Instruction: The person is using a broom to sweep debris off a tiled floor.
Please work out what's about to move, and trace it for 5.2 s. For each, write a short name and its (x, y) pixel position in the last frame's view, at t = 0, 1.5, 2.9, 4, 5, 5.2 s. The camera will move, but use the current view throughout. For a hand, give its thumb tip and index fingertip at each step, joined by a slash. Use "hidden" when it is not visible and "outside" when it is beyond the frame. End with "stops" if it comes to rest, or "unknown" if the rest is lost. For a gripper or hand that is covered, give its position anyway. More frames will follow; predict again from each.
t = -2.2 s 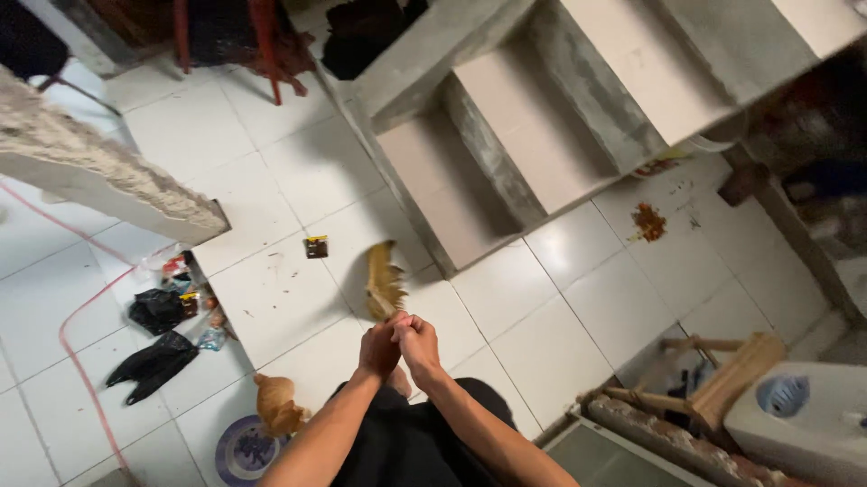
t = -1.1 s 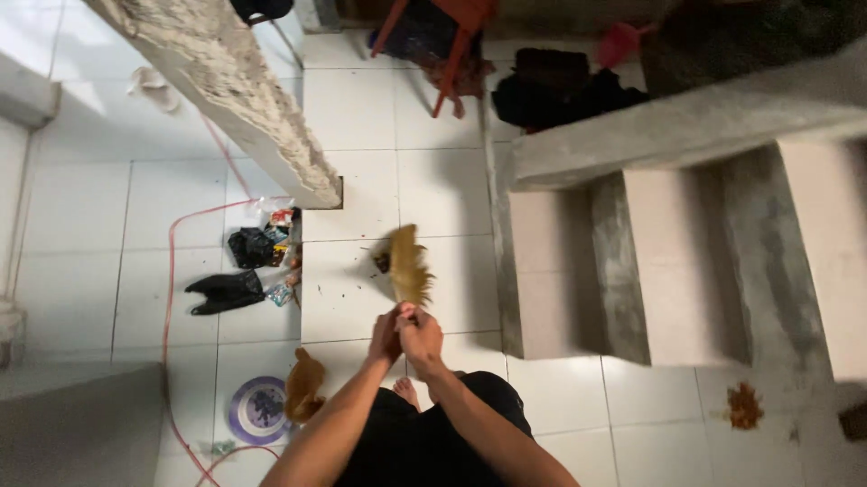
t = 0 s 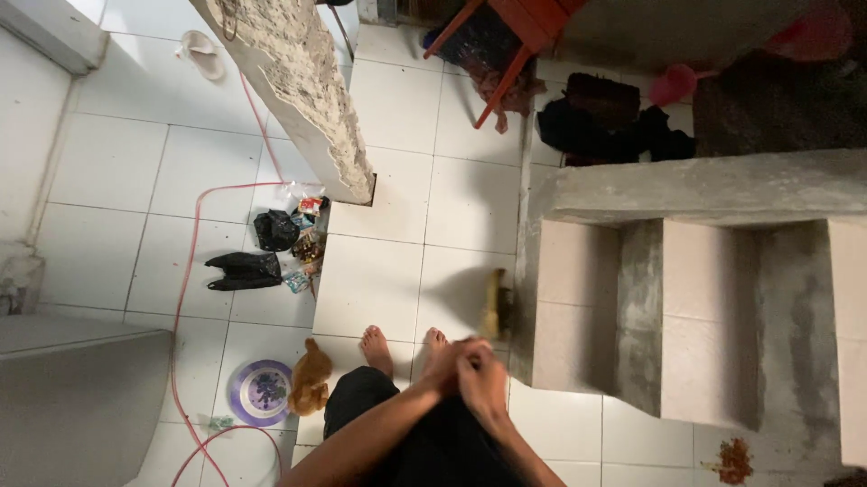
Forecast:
straw broom with bamboo handle: (493, 317) (313, 301) (448, 117) (394, 50) (459, 10) outside
left hand: (486, 370)/(485, 362) (362, 353)/(375, 337) (477, 160)/(485, 160) (448, 97)/(456, 89) (482, 48)/(500, 37) (486, 18)/(500, 7)
right hand: (464, 357)/(464, 353) (381, 350)/(382, 353) (484, 169)/(484, 170) (463, 97)/(466, 97) (495, 55)/(496, 57) (514, 17)/(515, 21)

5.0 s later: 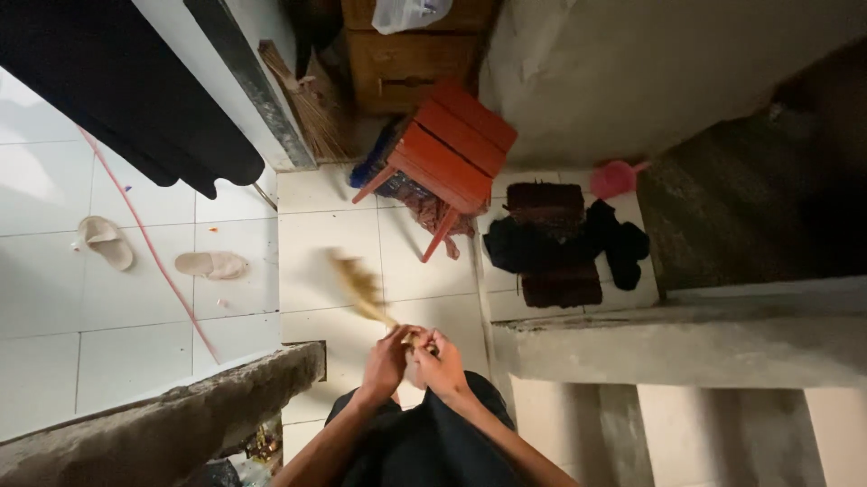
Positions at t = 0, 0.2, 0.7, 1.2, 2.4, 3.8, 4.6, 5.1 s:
straw broom with bamboo handle: (368, 303) (307, 280) (422, 224) (227, 205) (216, 144) (392, 181) (294, 207) (488, 281)
left hand: (403, 348)/(421, 331) (400, 324)/(413, 305) (430, 280)/(430, 265) (314, 241)/(321, 222) (285, 185)/(296, 164) (382, 237)/(396, 226) (370, 273)/(385, 258) (492, 326)/(501, 316)
right hand: (420, 348)/(421, 348) (431, 320)/(434, 323) (408, 283)/(416, 277) (334, 234)/(339, 234) (286, 169)/(299, 173) (360, 224)/(364, 220) (394, 273)/(397, 275) (483, 308)/(494, 311)

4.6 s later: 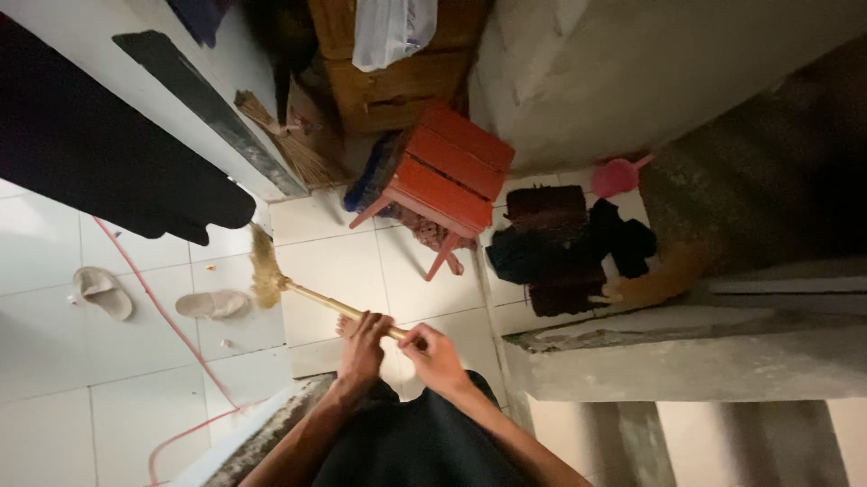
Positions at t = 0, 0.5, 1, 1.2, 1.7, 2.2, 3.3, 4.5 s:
straw broom with bamboo handle: (290, 285) (501, 342) (368, 348) (355, 348) (480, 363) (267, 319) (271, 310) (354, 341)
left hand: (377, 340)/(391, 323) (509, 389)/(517, 377) (427, 384)/(443, 368) (434, 386)/(452, 362) (472, 406)/(474, 388) (369, 361)/(378, 354) (365, 358)/(364, 349) (418, 395)/(433, 383)
right hand: (403, 345)/(406, 345) (499, 379)/(510, 375) (442, 377)/(436, 368) (467, 382)/(459, 371) (437, 393)/(448, 387) (383, 373)/(370, 370) (351, 367)/(349, 355) (430, 387)/(432, 384)

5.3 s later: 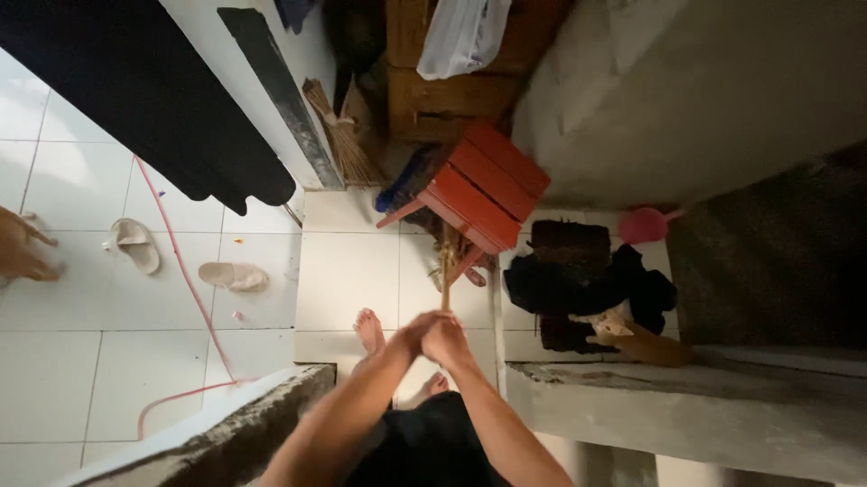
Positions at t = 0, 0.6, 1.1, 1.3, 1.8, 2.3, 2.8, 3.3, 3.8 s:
straw broom with bamboo handle: (447, 268) (305, 199) (310, 226) (242, 234) (337, 191) (319, 200) (293, 231) (365, 287) (382, 339)
left hand: (458, 310)/(464, 318) (355, 254)/(353, 258) (347, 283)/(345, 279) (332, 290)/(332, 295) (358, 263)/(360, 264) (337, 265)/(344, 271) (383, 309)/(365, 301) (409, 303)/(394, 302) (456, 330)/(457, 330)
right hand: (430, 339)/(431, 337) (341, 280)/(352, 260) (324, 288)/(330, 287) (325, 293)/(324, 291) (325, 278)/(330, 271) (319, 288)/(333, 272) (370, 322)/(372, 301) (408, 335)/(408, 329) (473, 351)/(462, 343)

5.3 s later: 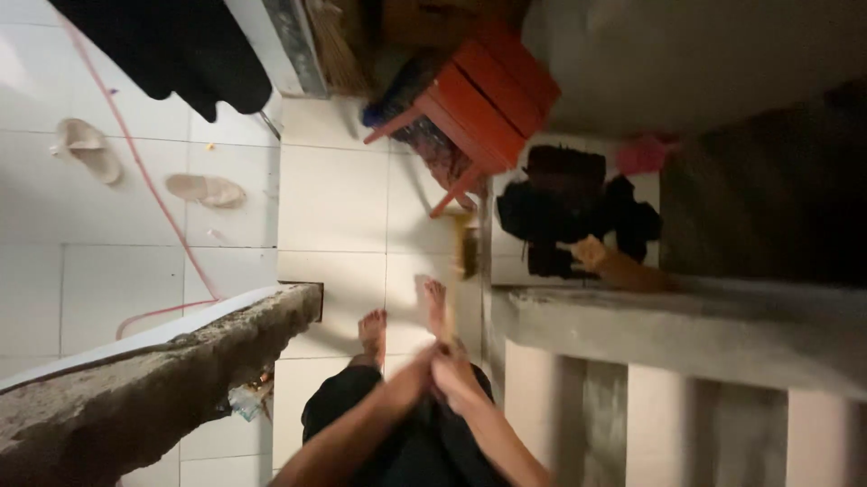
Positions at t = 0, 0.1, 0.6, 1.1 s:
straw broom with bamboo handle: (459, 266) (418, 278) (356, 250) (412, 327)
left hand: (443, 343)/(450, 352) (411, 326)/(416, 339) (406, 362)/(402, 355) (409, 375)/(418, 377)
right hand: (437, 352)/(431, 353) (404, 342)/(399, 337) (407, 386)/(396, 365) (404, 384)/(397, 382)

